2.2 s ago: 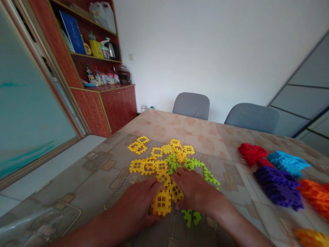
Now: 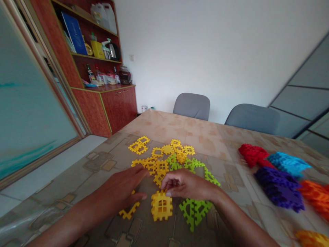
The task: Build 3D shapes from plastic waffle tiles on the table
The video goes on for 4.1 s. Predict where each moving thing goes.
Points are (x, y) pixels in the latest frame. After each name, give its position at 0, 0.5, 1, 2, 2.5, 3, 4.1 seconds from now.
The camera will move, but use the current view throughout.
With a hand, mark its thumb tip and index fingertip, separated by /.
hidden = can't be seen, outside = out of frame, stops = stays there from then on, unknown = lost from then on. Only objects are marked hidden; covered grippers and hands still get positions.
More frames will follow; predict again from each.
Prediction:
yellow window tile: (161, 178) (162, 176) (164, 177) (161, 206) (160, 203) hidden hidden
yellow window tile: (162, 166) (162, 166) (162, 166) (162, 166) (162, 166) (162, 195) (161, 200)
left hand: (141, 193)/(149, 178) (158, 234)/(169, 194) (154, 224)/(163, 195) (147, 167)/(151, 157) (157, 172)/(166, 157) (151, 204)/(165, 178) (147, 220)/(158, 183)
right hand: (165, 196)/(164, 192) (161, 185)/(163, 172) (163, 188)/(163, 170) (162, 232)/(156, 194) (171, 215)/(165, 184) (191, 191)/(189, 186) (159, 222)/(161, 191)

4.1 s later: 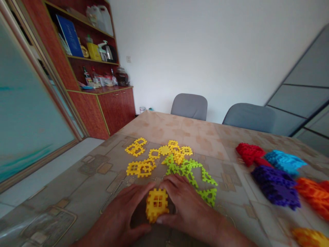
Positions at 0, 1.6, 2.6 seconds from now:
left hand: (143, 223)/(154, 185) (136, 223)/(138, 224) (143, 219)/(155, 189)
right hand: (155, 225)/(157, 193) (159, 224)/(148, 186) (164, 226)/(156, 177)

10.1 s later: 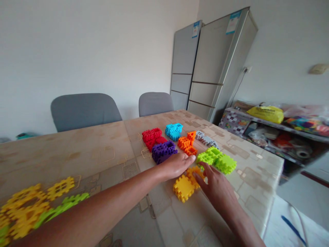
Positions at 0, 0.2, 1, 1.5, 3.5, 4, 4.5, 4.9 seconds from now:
left hand: (197, 157)/(188, 168) (196, 162)/(188, 170) (189, 205)/(186, 168) (190, 204)/(185, 167) unknown
right hand: (197, 173)/(199, 163) (204, 171)/(200, 167) (200, 172)/(195, 166) (201, 172)/(193, 167) (160, 168)/(155, 146) (162, 166)/(156, 146) outside outside

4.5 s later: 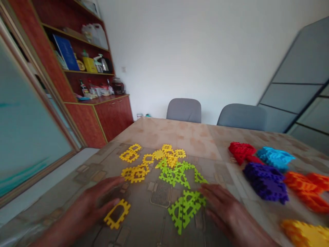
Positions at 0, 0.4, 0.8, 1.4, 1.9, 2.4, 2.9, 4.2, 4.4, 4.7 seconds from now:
yellow arch tile: (117, 213) (129, 221) (151, 227) (155, 228) (193, 219) (199, 221) (208, 239) (186, 234) stops
yellow arch tile: (138, 174) (138, 174) (139, 174) (139, 174) (164, 227) (169, 238) (184, 235) (186, 231) stops
yellow arch tile: hidden hidden hidden hidden (144, 172) (144, 172) (144, 172) (144, 171) (145, 174) (152, 175)
green triangle tile: (177, 213) (170, 198) (174, 186) stops
green triangle tile: (189, 212) (188, 198) (187, 185) (188, 193) stops
left hand: (120, 204)/(126, 184) (129, 234)/(141, 198) (147, 181)/(152, 170) (134, 182)/(144, 166) (156, 245)/(174, 211) outside/(178, 216) outside/(185, 209) (145, 176)/(148, 161) (146, 177)/(150, 161) (151, 180)/(154, 160)
right hand: (211, 207)/(198, 191) (173, 215)/(164, 201) (176, 200)/(168, 191) (153, 232)/(150, 213) (199, 229)/(184, 195) (206, 246)/(193, 199) (211, 241)/(201, 193) outside/(177, 202) outside/(177, 202) outside/(176, 201)

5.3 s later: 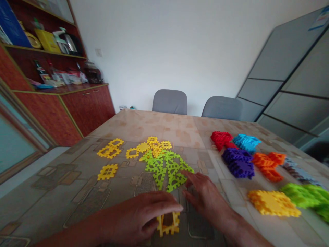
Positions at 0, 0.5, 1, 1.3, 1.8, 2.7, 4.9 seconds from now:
yellow arch tile: (133, 153) (133, 153) (133, 153) (133, 153) (130, 157) (170, 216) (167, 215)
left hand: (152, 223)/(184, 208) (155, 239)/(166, 195) (161, 238)/(168, 195) (141, 171)/(146, 160) (133, 162)/(136, 145) outside/(181, 197) (119, 141)/(120, 138)
right hand: (188, 192)/(179, 174) (176, 242)/(166, 190) (173, 238)/(163, 191) (178, 199)/(171, 178) (178, 189)/(171, 177) (184, 179)/(177, 172) (180, 188)/(171, 184)

